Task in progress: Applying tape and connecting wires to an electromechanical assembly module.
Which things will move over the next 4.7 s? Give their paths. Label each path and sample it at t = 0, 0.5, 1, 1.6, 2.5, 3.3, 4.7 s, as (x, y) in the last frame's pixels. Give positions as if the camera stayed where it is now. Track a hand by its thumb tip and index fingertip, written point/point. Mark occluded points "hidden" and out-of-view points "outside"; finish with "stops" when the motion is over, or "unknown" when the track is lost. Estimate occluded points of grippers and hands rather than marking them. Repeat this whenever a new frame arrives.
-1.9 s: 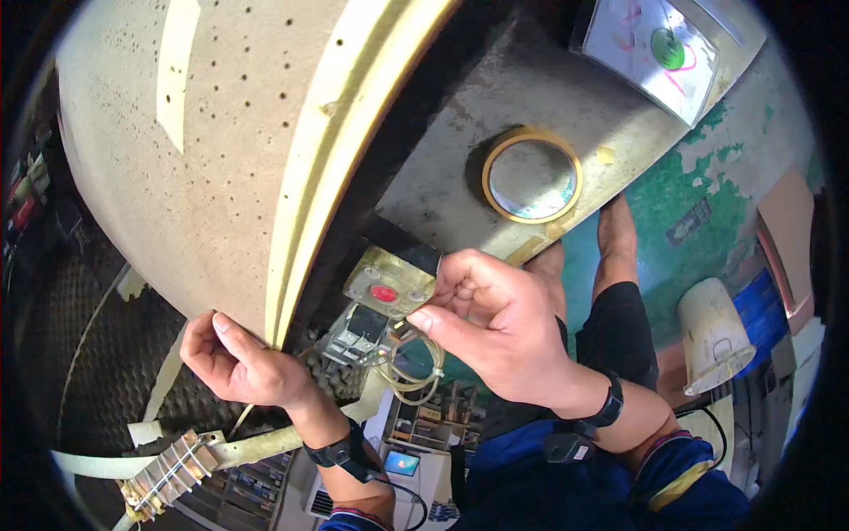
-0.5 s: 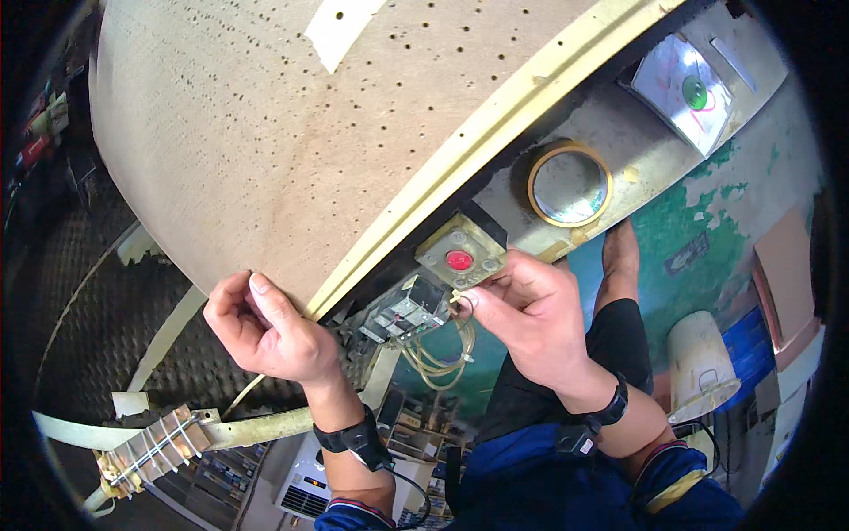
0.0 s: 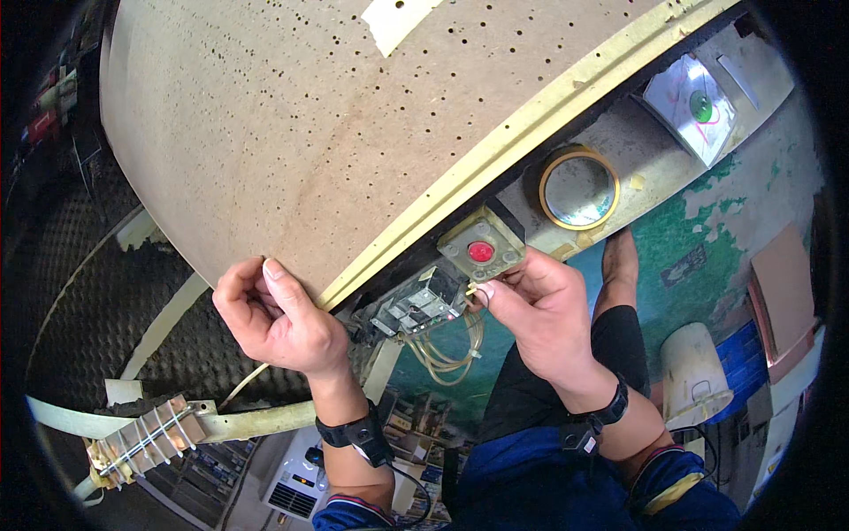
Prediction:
thin black wire: (482, 297) (482, 297) (478, 297) (481, 297) (505, 305) (510, 289) (522, 274)
right hand: (472, 285)/(478, 283) (472, 284)/(482, 283) (472, 286)/(480, 285) (475, 286)/(483, 290) (520, 281)/(518, 277) (539, 290)/(533, 280) (553, 262)/(546, 243)

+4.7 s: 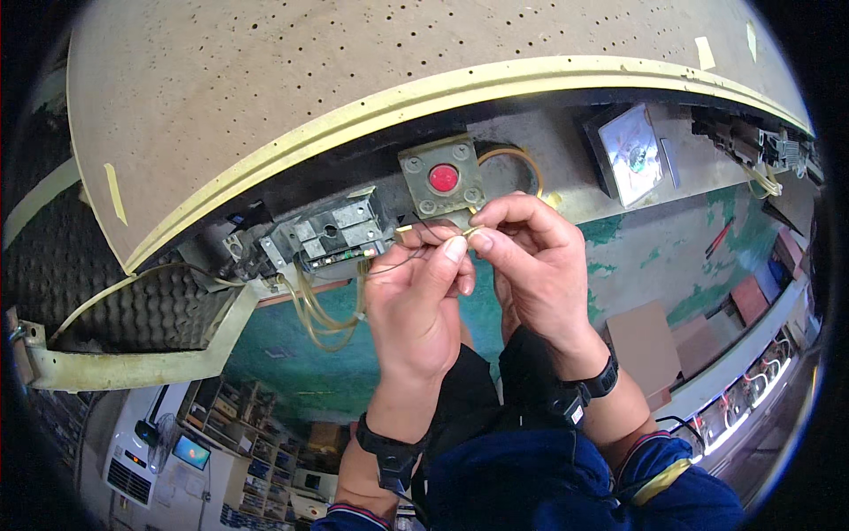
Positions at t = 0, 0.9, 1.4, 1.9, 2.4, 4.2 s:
right hand: (474, 237)/(471, 217) (459, 268)/(471, 244) (482, 250)/(483, 232) (481, 264)/(480, 237) (483, 257)/(487, 239) (503, 249)/(510, 234)

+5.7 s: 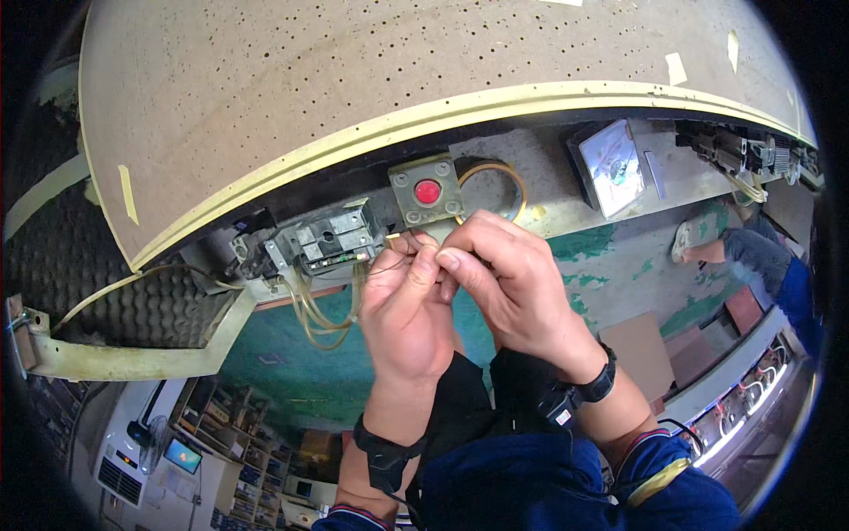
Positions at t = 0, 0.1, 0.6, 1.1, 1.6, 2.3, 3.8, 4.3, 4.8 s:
thin black wire: (419, 252) (422, 252) (424, 248) (419, 253) (418, 253) (410, 254) (362, 257) stops
left hand: (420, 248)/(427, 241) (424, 248)/(431, 244) (415, 249)/(422, 249) (420, 246)/(433, 244) (422, 246)/(433, 246) (408, 257)/(415, 255) (462, 321)/(463, 314) (500, 311)/(495, 315) (499, 218)/(489, 215)
right hand: (440, 266)/(448, 257) (448, 261)/(453, 260) (485, 255)/(491, 252) (454, 269)/(459, 246) (450, 269)/(458, 250) (492, 294)/(501, 292) (710, 27)/(708, 24) (642, 215)/(649, 210) (560, 267)/(566, 258)

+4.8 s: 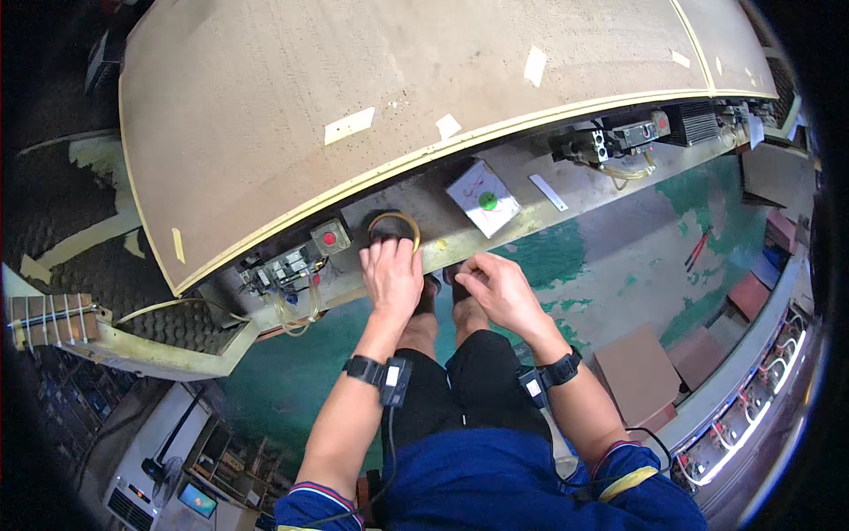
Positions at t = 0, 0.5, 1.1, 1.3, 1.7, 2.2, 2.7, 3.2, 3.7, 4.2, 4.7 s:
roll of yellow masking tape: (394, 231) (426, 288) (429, 297) (430, 298) (417, 292) (404, 236) stops
strip of yellow masking tape: hidden hidden (459, 287) (463, 288) (510, 257) (507, 156) (481, 115) (492, 124) (487, 114) (483, 108) (487, 106)
left hand: (419, 253)/(410, 251) (438, 308)/(438, 296) (445, 288)/(449, 280) (444, 291)/(448, 284) (406, 268)/(415, 258) (422, 262)/(420, 229) (440, 216)/(432, 173) (465, 137)/(451, 148) (468, 129)/(454, 137) (467, 116)/(453, 125) (516, 180)/(503, 106)
right hand: (462, 280)/(470, 274) (452, 282)/(455, 267) (475, 278)/(479, 275) (482, 277)/(485, 275) (532, 255)/(538, 255) (522, 157)/(528, 153) (490, 121)/(501, 118) (501, 118)/(509, 119) (491, 113)/(501, 117) (494, 105)/(512, 105) (561, 210)/(569, 206)

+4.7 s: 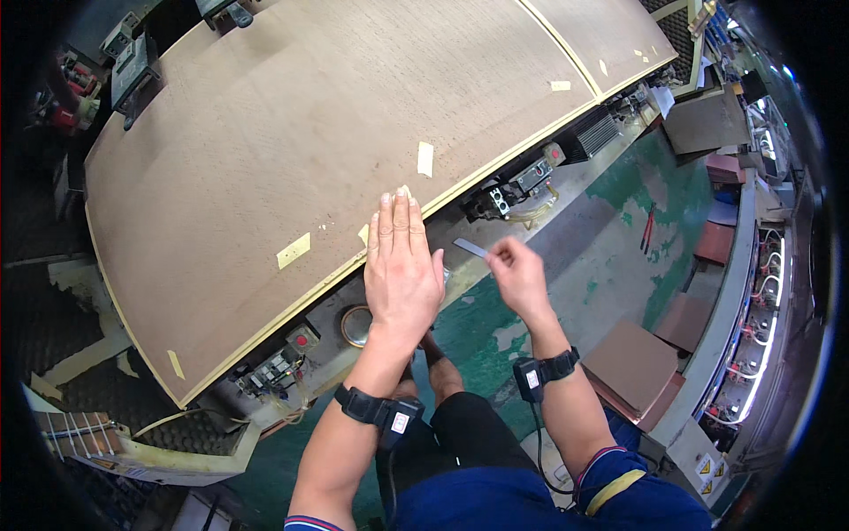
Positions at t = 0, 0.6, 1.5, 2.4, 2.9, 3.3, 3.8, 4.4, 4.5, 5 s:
flat metal blade: (472, 248) (457, 233) (423, 201) (431, 215) (396, 222) (443, 259) (452, 258) (460, 258) stops
left hand: (437, 254)/(409, 199) (419, 275)/(389, 214) (422, 265)/(398, 210) (404, 273)/(384, 224) (396, 272)/(381, 226) (386, 261)/(377, 221) (403, 203)/(401, 196) (402, 205)/(401, 200) (400, 203)/(399, 199) (388, 242)/(381, 234)
right hand: (487, 261)/(493, 255) (476, 259)/(483, 251) (439, 215)/(443, 205) (451, 233)/(454, 225) (414, 239)/(422, 234) (461, 274)/(468, 269) (460, 279)/(470, 265) (470, 298)/(475, 285) (467, 298)/(472, 285) (469, 286)/(476, 270)

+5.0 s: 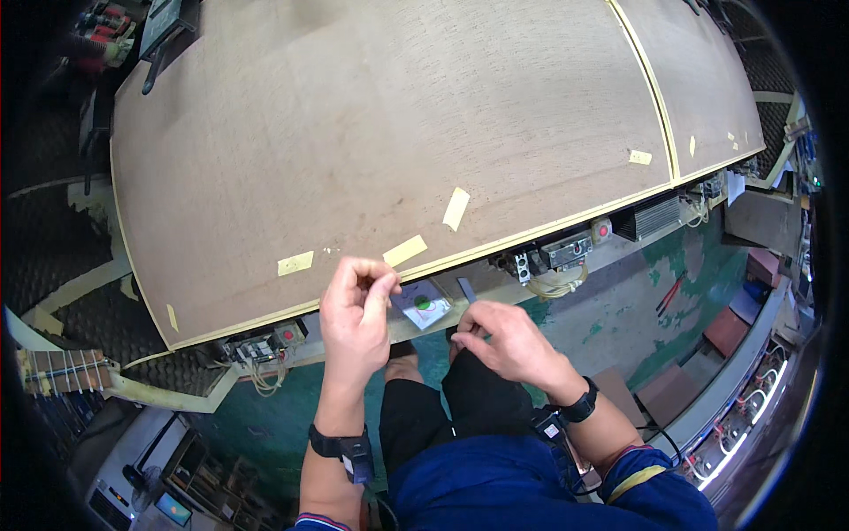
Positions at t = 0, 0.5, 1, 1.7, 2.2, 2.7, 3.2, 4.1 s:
thin black wire: hidden hidden hidden hidden hidden hidden (285, 348) (315, 343)
strip of yellow masking tape: (405, 251) (405, 251) (405, 251) (405, 250) (399, 258) (453, 324) (445, 342) (369, 391)
left hand: (390, 281)/(384, 274) (396, 323)/(401, 320) (410, 347)/(411, 346) (410, 359)/(413, 358) (388, 345)/(395, 341) (436, 366)/(430, 367) (424, 385)/(417, 401) (303, 346)/(306, 336)
right hand: (458, 340)/(471, 328) (438, 241)/(440, 235) (436, 240)/(437, 233) (441, 229)/(449, 225) (431, 248)/(438, 239) (465, 322)/(471, 301) (456, 338)/(461, 333) (377, 388)/(386, 386)

